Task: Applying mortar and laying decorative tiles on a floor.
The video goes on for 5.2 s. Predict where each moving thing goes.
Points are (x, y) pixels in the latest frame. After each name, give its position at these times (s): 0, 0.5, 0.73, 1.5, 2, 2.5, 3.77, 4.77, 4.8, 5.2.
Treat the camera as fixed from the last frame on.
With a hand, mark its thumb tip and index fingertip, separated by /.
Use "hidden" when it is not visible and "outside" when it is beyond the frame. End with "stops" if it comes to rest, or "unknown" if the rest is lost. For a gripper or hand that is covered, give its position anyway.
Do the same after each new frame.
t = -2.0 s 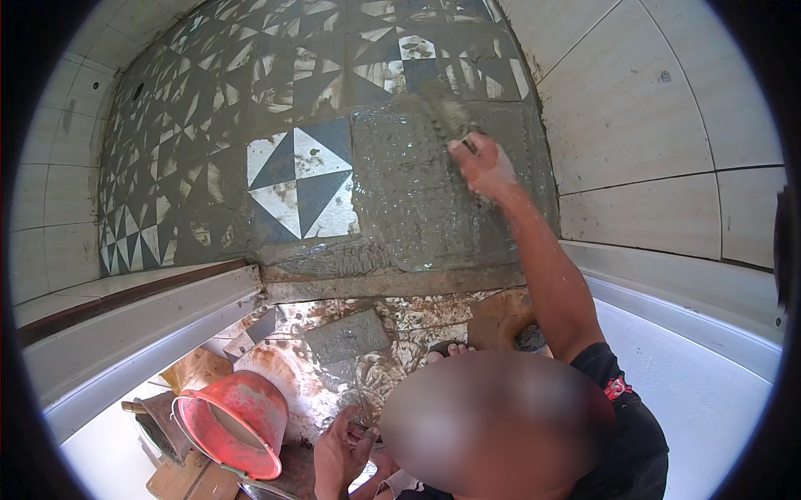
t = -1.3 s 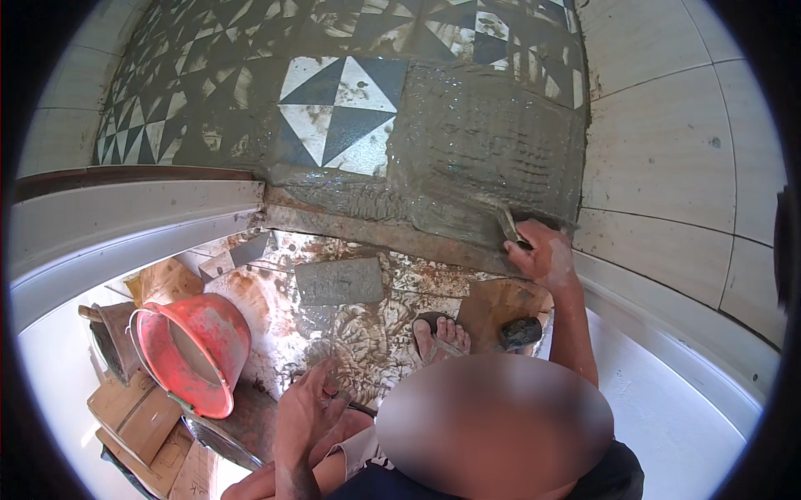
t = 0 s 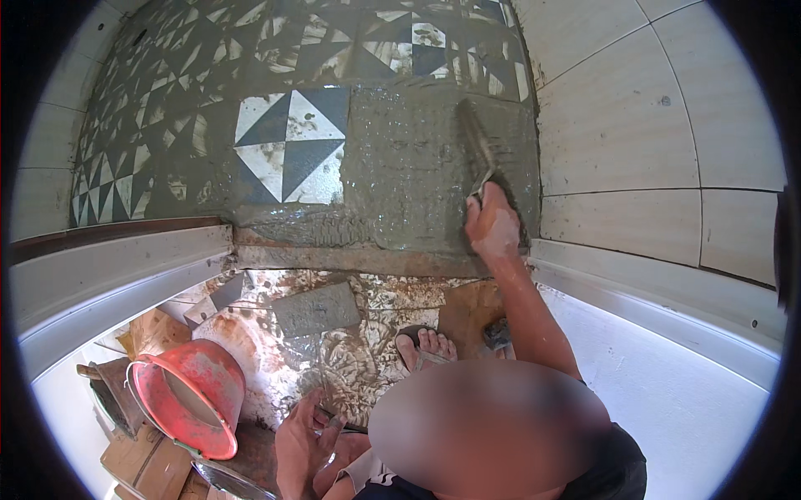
notched steel trowel: (482, 156) (490, 140) (484, 145) (525, 153) (505, 148) (451, 158) (465, 119) (383, 151) (387, 151) (386, 187)
left hand: (339, 424)/(317, 395) (339, 422)/(317, 392) (338, 423)/(318, 389) (335, 415)/(319, 390) (337, 421)/(316, 387) (278, 482)/(243, 442) (225, 465)/(191, 432) outside/(135, 492) outside/(137, 490) outside/(140, 482)
right hand: (472, 199)/(485, 196) (478, 182)/(489, 178) (473, 185)/(485, 182) (508, 176)/(520, 178) (495, 179)/(504, 173) (449, 188)/(444, 187) (456, 182)/(459, 162) (400, 201)/(402, 176) (401, 203)/(403, 179) (409, 225)/(410, 205)

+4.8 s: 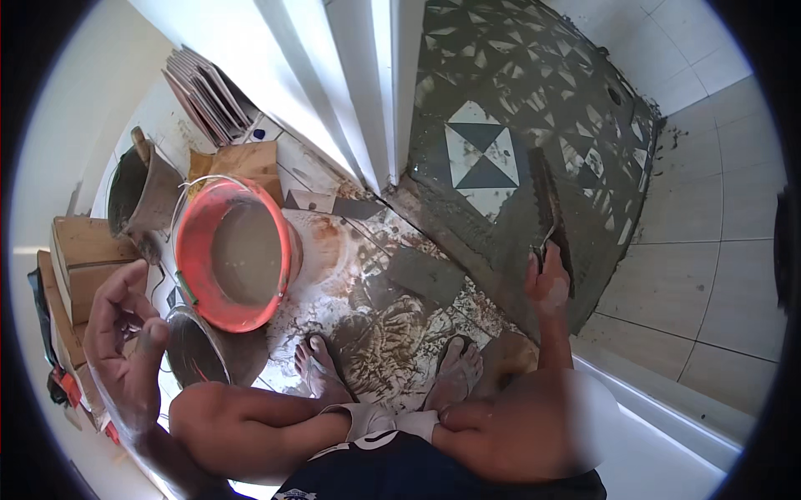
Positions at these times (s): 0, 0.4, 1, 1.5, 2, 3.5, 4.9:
notched steel trowel: (549, 219) (525, 239) (463, 224) (462, 232) (471, 241) (427, 224) (467, 264)
black and white patterned tile: (189, 104) (189, 104) (189, 104) (189, 104) (184, 90) (82, 265) (553, 230)
left hand: (162, 319)/(137, 265) (178, 326)/(155, 264) (194, 326)/(171, 255) (194, 136)/(191, 138) (194, 79)/(187, 94) (80, 357)/(76, 338) (503, 241)/(508, 210)
right hand: (535, 254)/(545, 241) (522, 271)/(530, 260) (467, 266)/(473, 256) (480, 282)/(484, 262) (472, 288)/(479, 276) (443, 273)/(445, 249) (575, 263)/(569, 266)

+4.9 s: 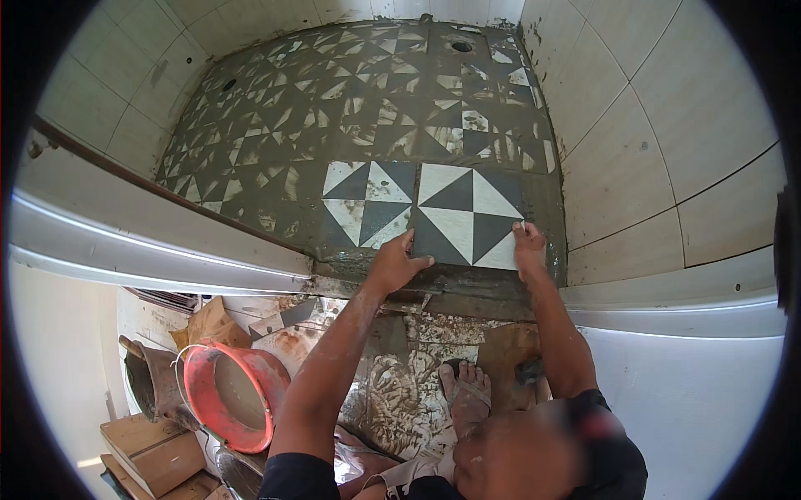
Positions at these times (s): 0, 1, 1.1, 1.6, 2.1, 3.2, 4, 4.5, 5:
rubber mallet: (529, 372) (529, 372) (529, 372) (529, 372) (529, 372) (529, 372) (536, 369) (502, 225) (487, 212)
left hand: (427, 259)/(416, 229) (424, 254)/(413, 222) (425, 254)/(414, 222) (422, 255)/(414, 233) (419, 255)/(409, 235) (422, 255)/(420, 229) (450, 258)/(423, 209) stops
right hand: (515, 223)/(515, 228) (506, 213)/(508, 219) (507, 213)/(509, 218) (501, 214)/(505, 221) (493, 217)/(501, 225) (552, 345)/(558, 338) (541, 398)/(547, 399) (510, 269)/(507, 269) (493, 250)/(490, 248)

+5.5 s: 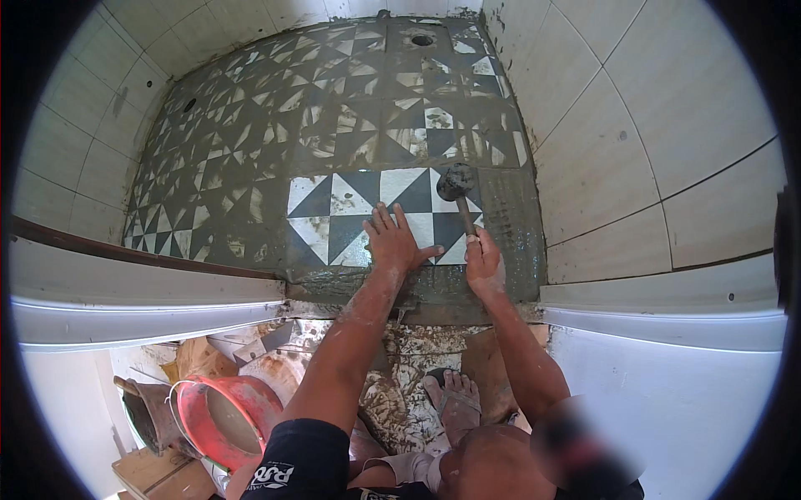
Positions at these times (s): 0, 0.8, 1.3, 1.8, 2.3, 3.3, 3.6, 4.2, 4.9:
rubber mallet: (459, 192) (447, 180) (441, 175) (441, 176) (466, 201) (443, 179) (445, 174) (455, 184) (455, 239)
left hand: (442, 250)/(392, 204) (438, 250)/(388, 206) (437, 250)/(389, 205) (441, 249)/(393, 204) (454, 235)/(420, 189) unknown
right hand: (472, 238)/(470, 231) (461, 230)/(461, 217) (456, 221)/(457, 214) (457, 217)/(458, 214) (480, 255)/(475, 253) (464, 228)/(463, 227) (464, 228)/(463, 228) (476, 236)/(475, 234) (479, 292)/(478, 287)

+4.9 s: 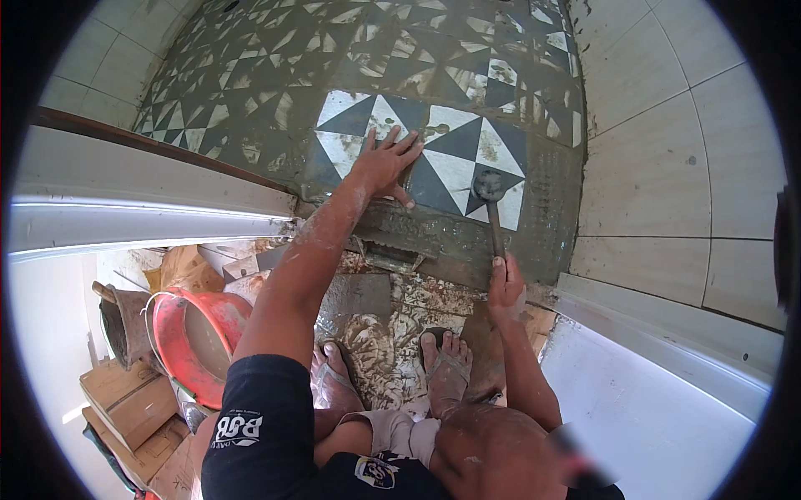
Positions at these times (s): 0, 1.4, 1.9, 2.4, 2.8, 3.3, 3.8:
rubber mallet: (491, 197) (489, 182) (491, 180) (478, 175) (500, 155) (490, 157) (492, 152)
left hand: (402, 209)/(419, 145) (429, 215)/(445, 141) (427, 216)/(439, 140) (430, 212)/(438, 137) (458, 205)/(459, 141) stops
right hand: (499, 260)/(498, 254) (499, 244)/(494, 241) (497, 244)/(493, 243) (492, 240)/(490, 239) (505, 224)/(500, 222) (499, 218)/(496, 220) (501, 209)/(498, 211)

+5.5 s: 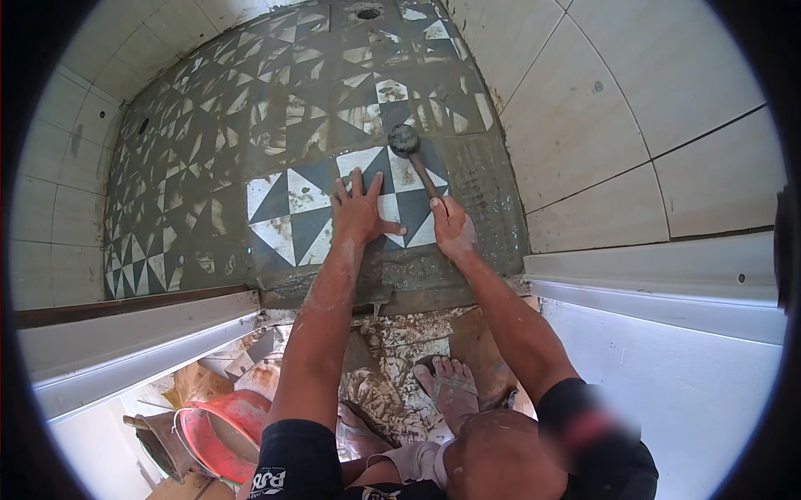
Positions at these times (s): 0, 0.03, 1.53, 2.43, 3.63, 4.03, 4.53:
rubber mallet: (408, 150) (410, 150) (430, 187) (415, 220) (391, 104) (390, 114) (393, 113)
left hand: (402, 235)/(378, 174) (403, 235)/(379, 174) (345, 262)/(357, 205) (346, 260)/(351, 219) stops
right hand: (436, 200)/(440, 208) (436, 200)/(440, 208) (456, 243)/(456, 251) (448, 273)/(450, 278) (414, 136)/(419, 146) (416, 150)/(423, 160) (418, 148)/(425, 157)

